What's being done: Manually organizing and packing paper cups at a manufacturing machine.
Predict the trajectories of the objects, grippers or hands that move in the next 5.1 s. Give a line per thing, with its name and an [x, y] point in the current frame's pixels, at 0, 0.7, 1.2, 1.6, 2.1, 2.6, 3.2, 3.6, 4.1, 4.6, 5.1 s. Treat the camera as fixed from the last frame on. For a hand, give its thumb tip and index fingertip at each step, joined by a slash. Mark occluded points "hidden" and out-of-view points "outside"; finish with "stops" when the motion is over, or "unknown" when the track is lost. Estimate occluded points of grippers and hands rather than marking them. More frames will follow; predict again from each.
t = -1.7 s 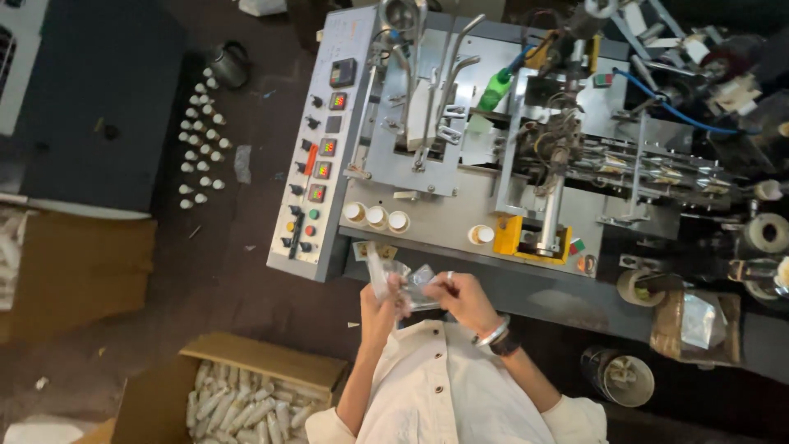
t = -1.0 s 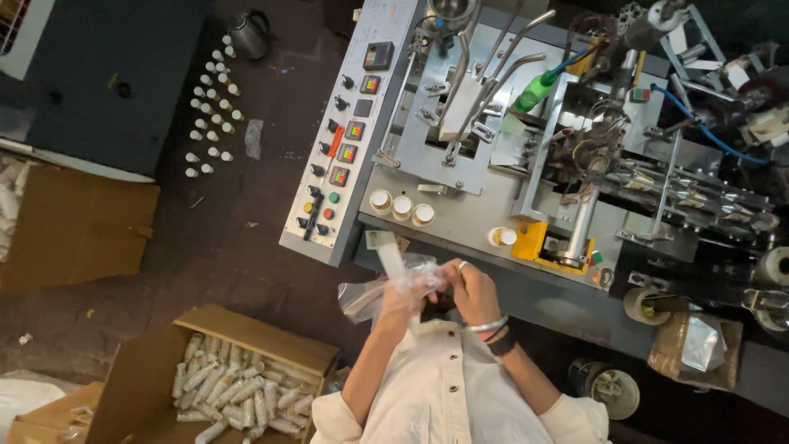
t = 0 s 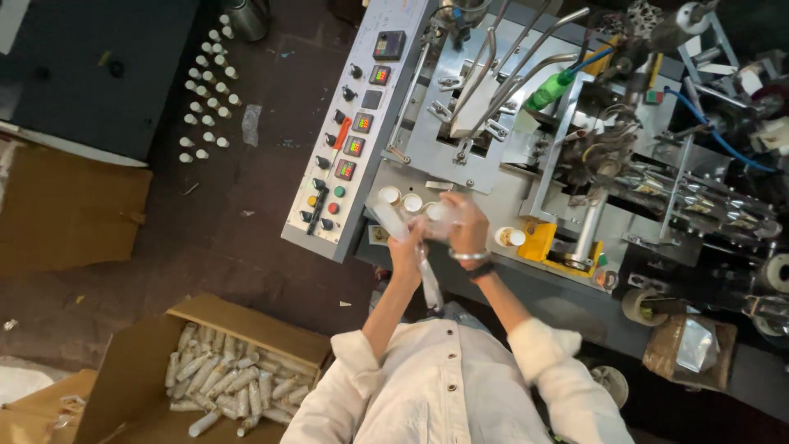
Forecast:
bundle of clear plastic sleeves: [399, 231] [406, 249] [381, 276] [359, 316] [395, 275] [392, 268] [388, 267] [377, 253] [390, 263] [359, 274] [418, 281]
clear plastic sleeve: [432, 237] [397, 328] [388, 335] hidden hidden hidden hidden hidden hidden hidden hidden
clear plastic sleeve: hidden hidden hidden hidden [432, 283] [422, 303] [380, 304] [413, 288] [404, 260] [366, 314] hidden
tall stack of paper cups: [435, 213] [390, 334] [385, 342] hidden hidden hidden hidden hidden hidden hidden hidden
tall stack of paper cups: [412, 203] [412, 203] [412, 203] [412, 203] [412, 203] [412, 203] [412, 203] [412, 203] [404, 262] [363, 322] hidden
left hand: [423, 226]/[422, 224] [424, 270]/[424, 271] [392, 301]/[388, 303] [365, 332]/[349, 303] [418, 288]/[416, 290] [413, 281]/[419, 282] [418, 296]/[416, 295] [402, 264]/[404, 266] [404, 246]/[404, 255] [368, 291]/[367, 290] [323, 329]/[325, 325]
right hand: [448, 210]/[450, 205] [422, 290]/[413, 303] [393, 307]/[393, 285] [400, 303]/[397, 285] [455, 275]/[448, 265] [457, 273]/[444, 277] [426, 292]/[427, 302] [423, 263]/[421, 269] [417, 234]/[418, 230] [395, 265]/[386, 268] [358, 303]/[362, 285]

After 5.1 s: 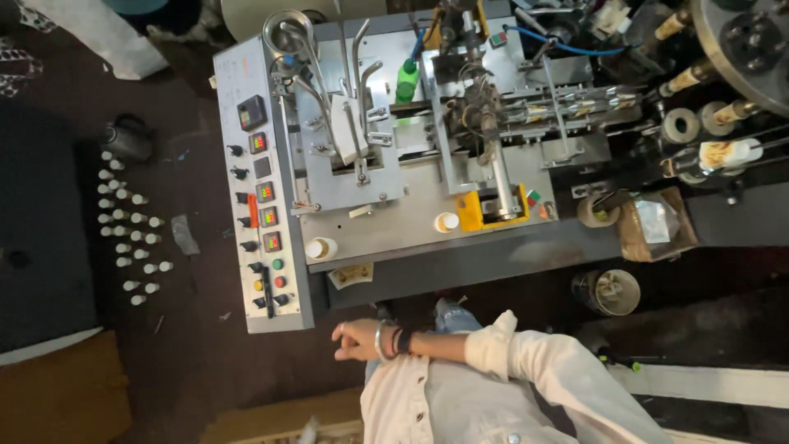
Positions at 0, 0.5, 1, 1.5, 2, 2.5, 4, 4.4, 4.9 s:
bundle of clear plastic sleeves: [364, 312] [405, 294] [526, 266] [578, 267] [592, 248] [588, 250] [588, 250] [588, 250] hidden
tall stack of paper cups: [320, 249] [320, 249] [320, 249] [320, 249] [320, 249] [323, 245] [524, 152] hidden hidden
short stack of paper cups: [446, 222] [446, 222] [446, 222] [446, 222] [446, 222] [441, 224] [490, 257] hidden hidden
dark plastic stool: hidden hidden [698, 342] [698, 342] hidden hidden [574, 419] [573, 435] outside
left hand: [325, 394]/[327, 389] [430, 275]/[436, 275] [556, 261]/[562, 257] [600, 258]/[606, 252] [416, 290]/[406, 292] [344, 237]/[308, 246] [514, 300]/[505, 292] outside outside
right hand: [337, 358]/[336, 338] [457, 301]/[452, 301] [642, 255]/[649, 247] [648, 259]/[644, 255] [622, 235]/[617, 231] [444, 230]/[455, 199] [607, 423]/[602, 420] [610, 431]/[601, 422] outside

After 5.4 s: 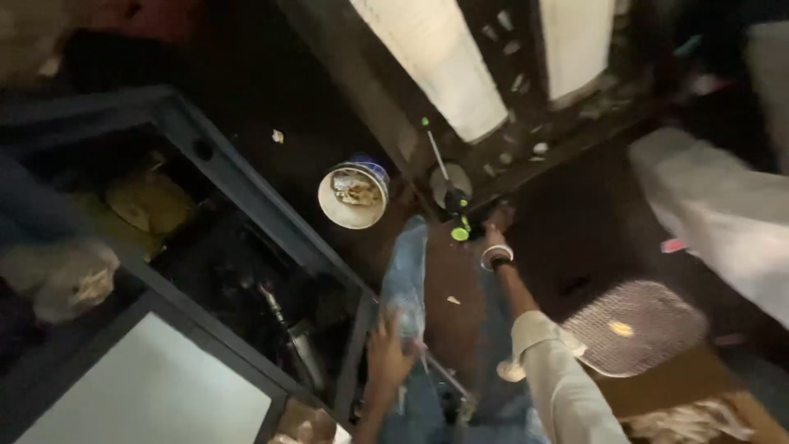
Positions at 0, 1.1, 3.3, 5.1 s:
pump spray bottle with green knob: [452, 194] [555, 295] hidden [782, 219]
left hand: [419, 335]/[397, 307] outside unknown
right hand: [489, 228]/[487, 223] [639, 336]/[591, 330] unknown

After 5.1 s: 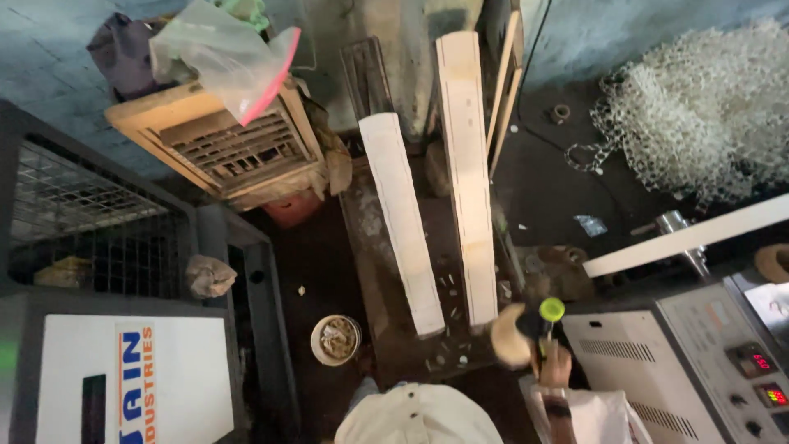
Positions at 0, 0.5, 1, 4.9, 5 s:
pump spray bottle with green knob: [519, 332] [504, 301] [527, 386] [502, 390] [492, 377]
right hand: [540, 353]/[552, 338] [530, 299]/[518, 308] [541, 395]/[538, 387] [501, 355]/[498, 375] [498, 353]/[490, 368]

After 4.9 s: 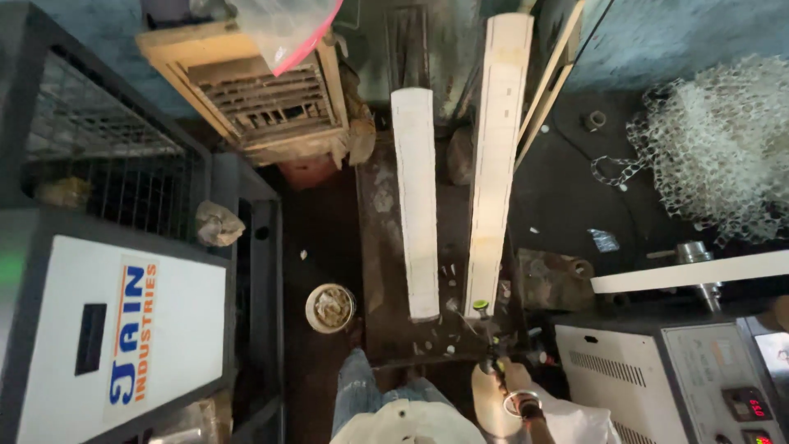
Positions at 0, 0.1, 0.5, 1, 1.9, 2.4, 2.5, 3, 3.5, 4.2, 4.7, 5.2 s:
pump spray bottle with green knob: [496, 388] [488, 375] [442, 271] [393, 313] [397, 325] stops
thick stack of printed cup blanks: [412, 105] [412, 105] [412, 105] hidden hidden [421, 124] [418, 124] [405, 113] [302, 281] outside outside outside
right hand: [503, 355]/[495, 374] [500, 353]/[490, 366] [460, 295]/[449, 297] [386, 309]/[393, 317] [449, 152]/[457, 151] [448, 137]/[456, 126] [449, 132]/[452, 131] [432, 143]/[444, 123] [315, 322]/[341, 286] outside outside outside

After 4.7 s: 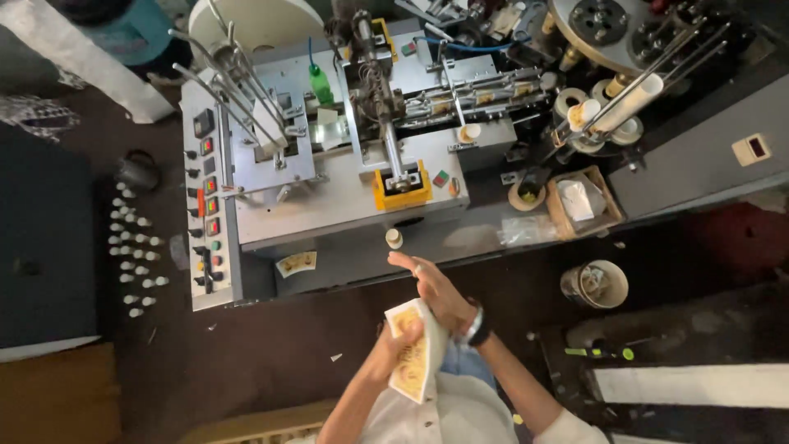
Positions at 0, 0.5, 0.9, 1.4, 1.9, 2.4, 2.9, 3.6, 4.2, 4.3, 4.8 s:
thick stack of printed cup blanks: [415, 348] [330, 301] [312, 274] [256, 229] [237, 213] [253, 234] [198, 198] [200, 187] [243, 217] [245, 217] [255, 219]
thin stack of printed cup blanks: hidden hidden hidden hidden hidden [250, 187] [325, 198] [284, 168] stops
left hand: [418, 321]/[430, 312] [325, 307]/[329, 286] [295, 259]/[320, 248] [214, 216]/[254, 194] [205, 192]/[260, 181] [243, 211]/[271, 214] [206, 176]/[222, 180] [210, 165]/[219, 170] [231, 201]/[265, 200] [234, 202]/[266, 201] [242, 204]/[272, 205]
right hand: [420, 283]/[398, 257] [282, 348]/[263, 298] [297, 256]/[289, 236] [250, 234]/[272, 190] [239, 236]/[270, 188] [281, 227]/[313, 193] [342, 220]/[357, 200] [318, 184]/[329, 179] [259, 214]/[260, 208] [259, 209]/[260, 204] [276, 207]/[282, 200]

